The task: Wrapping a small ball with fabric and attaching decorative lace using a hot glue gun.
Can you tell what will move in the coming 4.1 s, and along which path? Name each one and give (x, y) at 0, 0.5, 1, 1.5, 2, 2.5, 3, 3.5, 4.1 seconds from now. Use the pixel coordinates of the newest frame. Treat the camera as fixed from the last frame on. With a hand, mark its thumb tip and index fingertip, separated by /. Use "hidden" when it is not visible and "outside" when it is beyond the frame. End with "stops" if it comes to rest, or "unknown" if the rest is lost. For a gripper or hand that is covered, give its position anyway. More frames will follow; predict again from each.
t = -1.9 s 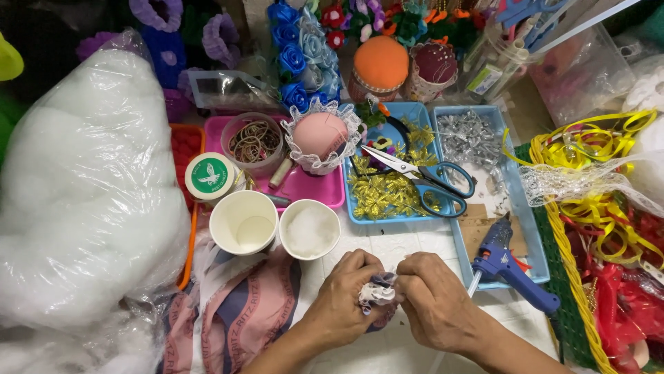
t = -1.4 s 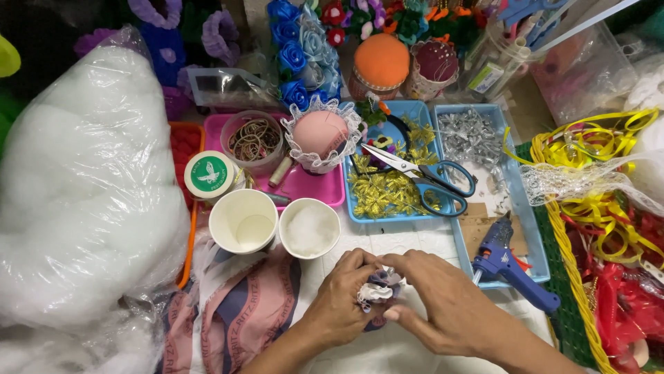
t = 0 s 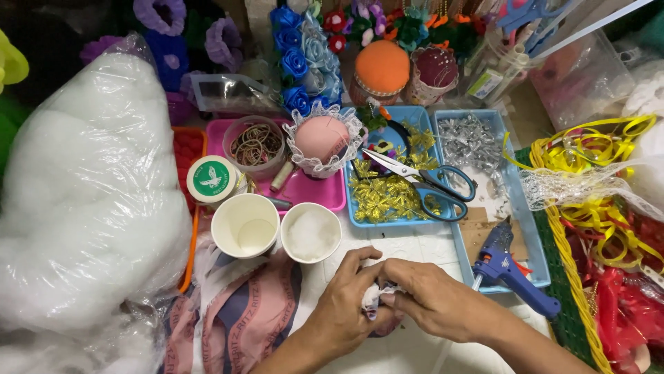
pink and navy fabric-wrapped ball: (382, 310) (386, 317) (384, 316) (385, 317) (383, 319) (376, 319) (383, 319) (373, 294) (368, 310)
left hand: (389, 306)/(389, 274) (385, 302)/(389, 276) (379, 298)/(380, 292) (378, 308)/(393, 302) (380, 309)/(395, 297) (408, 356)/(387, 259) (397, 338)/(400, 307) (395, 311)/(386, 248) (383, 302)/(387, 251)
right hand: (384, 295)/(393, 296) (387, 299)/(397, 298) (389, 300)/(397, 301) (388, 298)/(396, 302) (394, 317)/(389, 306) (392, 322)/(386, 313) (394, 314)/(386, 311) (391, 300)/(383, 303) (388, 301)/(375, 300)

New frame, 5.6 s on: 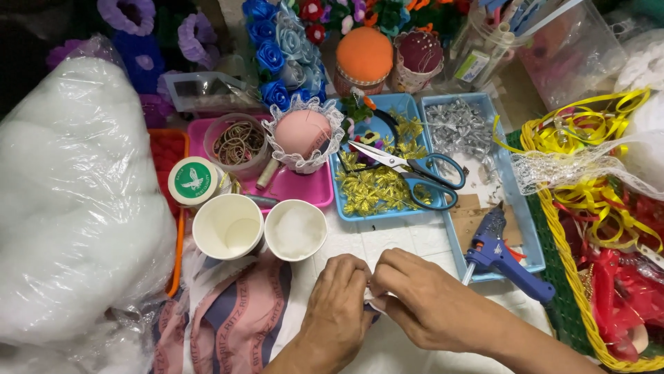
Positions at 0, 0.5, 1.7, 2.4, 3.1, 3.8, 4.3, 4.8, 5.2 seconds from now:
pink and navy fabric-wrapped ball: (370, 301) (376, 305) (374, 310) (382, 312) (387, 316) (376, 309) (362, 300) (357, 295) (375, 284)
left hand: (371, 306)/(368, 284) (368, 302)/(372, 283) (377, 299)/(373, 282) (374, 302)/(378, 293) (389, 302)/(380, 295) (373, 295)/(378, 276) (349, 261)/(362, 270) (354, 270)/(356, 281) (351, 239)/(371, 243)
right hand: (377, 295)/(381, 297) (381, 298)/(386, 297) (385, 310)/(391, 306) (397, 313)/(402, 312) (393, 299)/(401, 303) (395, 265)/(396, 274) (434, 288)/(423, 288) (359, 344)/(345, 304) (380, 319)/(366, 283)

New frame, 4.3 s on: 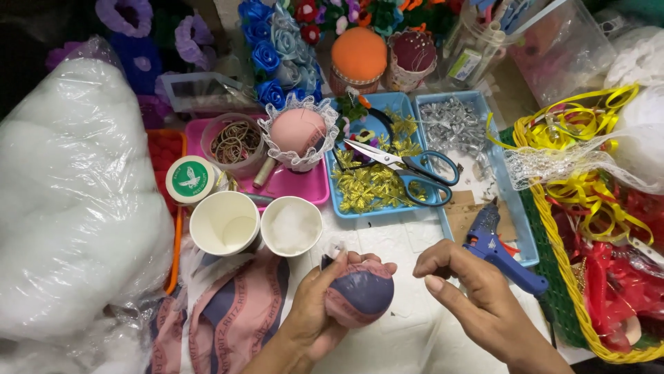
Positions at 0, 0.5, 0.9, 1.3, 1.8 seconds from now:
pink and navy fabric-wrapped ball: (359, 292) (354, 288) (371, 274) (379, 234) (365, 218)
left hand: (346, 255)/(359, 263) (351, 264)/(353, 275) (347, 232)/(367, 235) (344, 198)/(367, 198) (331, 182)/(355, 192)
right hand: (429, 278)/(419, 279) (356, 333)/(341, 294) (375, 307)/(361, 271) (381, 277)/(380, 263) (369, 255)/(367, 239)

